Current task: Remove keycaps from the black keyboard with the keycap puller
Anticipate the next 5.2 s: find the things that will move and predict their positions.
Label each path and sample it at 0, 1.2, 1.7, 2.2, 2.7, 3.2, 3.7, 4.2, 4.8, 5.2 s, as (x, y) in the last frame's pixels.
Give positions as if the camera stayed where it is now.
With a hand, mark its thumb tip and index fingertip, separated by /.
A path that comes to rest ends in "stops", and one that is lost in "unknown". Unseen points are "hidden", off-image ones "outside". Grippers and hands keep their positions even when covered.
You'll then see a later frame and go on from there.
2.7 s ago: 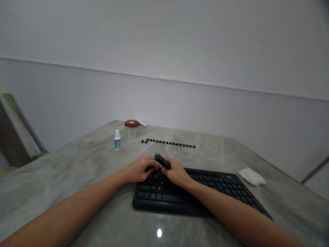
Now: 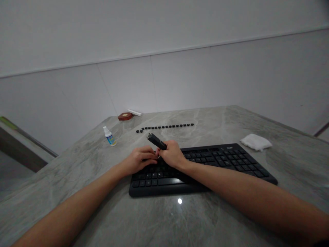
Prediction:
black keycap puller: (157, 142) (166, 133) (165, 133) (164, 133) (167, 132) (163, 153) (160, 164) (158, 161) (164, 149) (164, 156)
left hand: (157, 161)/(159, 162) (148, 130)/(149, 132) (149, 133)/(149, 133) (147, 132)/(149, 126) (141, 131)/(144, 126) (153, 155)/(159, 153) (149, 145)/(152, 146) (148, 131)/(149, 131) (144, 137)/(146, 135) (154, 151)/(159, 152)
right hand: (160, 153)/(155, 156) (163, 143)/(159, 144) (163, 144)/(159, 145) (162, 144)/(158, 146) (163, 144)/(160, 144) (168, 158)/(161, 153) (170, 161)/(159, 154) (168, 161)/(159, 152) (167, 155)/(162, 149) (168, 157)/(158, 150)

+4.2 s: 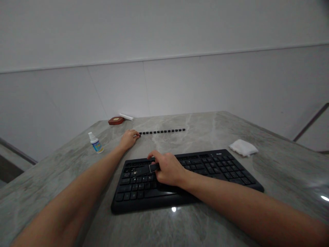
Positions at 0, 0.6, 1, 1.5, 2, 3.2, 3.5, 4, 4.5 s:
black keycap puller: (146, 169) (153, 156) (153, 164) (149, 183) (149, 187) (168, 149) (164, 152) (154, 160) (152, 153)
left hand: (139, 136)/(140, 136) (133, 142)/(136, 141) (143, 158)/(148, 160) (145, 166)/(148, 169) (145, 166)/(149, 169) (144, 164)/(148, 165) (145, 164)/(148, 163) (144, 166)/(147, 170) (148, 169)/(152, 168)
right hand: (157, 169)/(148, 159) (156, 162)/(151, 156) (157, 165)/(147, 157) (154, 171)/(148, 171) (155, 172)/(148, 172) (156, 153)/(153, 157) (153, 160)/(150, 163) (150, 164)/(150, 168) (154, 160)/(149, 162)

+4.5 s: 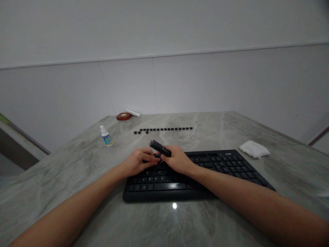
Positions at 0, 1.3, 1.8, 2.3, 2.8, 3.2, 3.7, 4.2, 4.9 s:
black keycap puller: (161, 149) (168, 170) (164, 170) (159, 160) (157, 155) (156, 156) (154, 163) (153, 168) (158, 152)
right hand: (162, 156)/(158, 158) (158, 160)/(157, 160) (162, 163)/(160, 164) (163, 160)/(166, 166) (160, 160)/(165, 165) (161, 160)/(164, 165) (162, 162)/(164, 166) (161, 164)/(164, 167) (162, 158)/(164, 164)

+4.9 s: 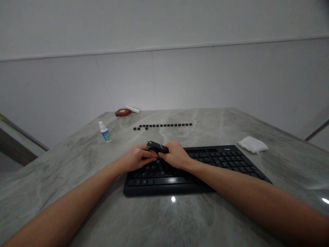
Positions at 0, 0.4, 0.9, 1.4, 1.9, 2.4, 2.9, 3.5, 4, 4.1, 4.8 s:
black keycap puller: (158, 148) (153, 162) (158, 146) (164, 134) (162, 144) (168, 142) (172, 142) stops
black keycap: hidden hidden hidden hidden hidden (153, 148) (153, 146) (146, 136) (152, 128) (153, 128) (151, 129)
left hand: (156, 159)/(158, 160) (154, 161)/(160, 161) (156, 159)/(160, 161) (156, 154)/(162, 154) (157, 157)/(161, 155) (154, 152)/(157, 145) (154, 151)/(154, 146) (148, 138)/(146, 135) (152, 129)/(154, 126) (153, 131)/(155, 129) (150, 130)/(153, 124)
right hand: (161, 154)/(163, 159) (160, 159)/(163, 161) (161, 152)/(164, 159) (163, 148)/(168, 152) (159, 150)/(168, 156) (164, 145)/(168, 153) (163, 144)/(163, 150) (163, 141)/(162, 147) (163, 142)/(163, 148) stops

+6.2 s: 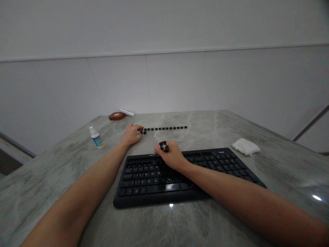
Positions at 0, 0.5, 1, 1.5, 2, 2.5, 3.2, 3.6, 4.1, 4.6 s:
black keycap puller: (164, 146) (164, 146) (163, 146) (163, 146) (164, 147) (163, 147) (168, 181) (166, 173) (162, 177) (174, 169)
left hand: (140, 133)/(143, 129) (139, 133)/(144, 129) (139, 133)/(143, 129) (144, 133)/(146, 133) (143, 133)/(145, 131) (141, 132)/(144, 131) (153, 155)/(158, 157) (149, 159)/(155, 156) (152, 163)/(155, 164) (152, 161)/(155, 163)
right hand: (156, 150)/(157, 155) (155, 149)/(157, 156) (156, 149)/(157, 155) (156, 150)/(157, 155) (155, 150)/(158, 156) (155, 150)/(158, 156) (162, 165)/(164, 167) (161, 163)/(162, 164) (159, 163)/(162, 166) (162, 164)/(160, 162)

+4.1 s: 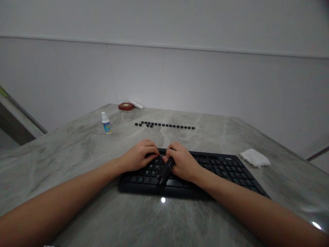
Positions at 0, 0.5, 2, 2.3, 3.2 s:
black keycap puller: (166, 172) (179, 167) (170, 155) stops

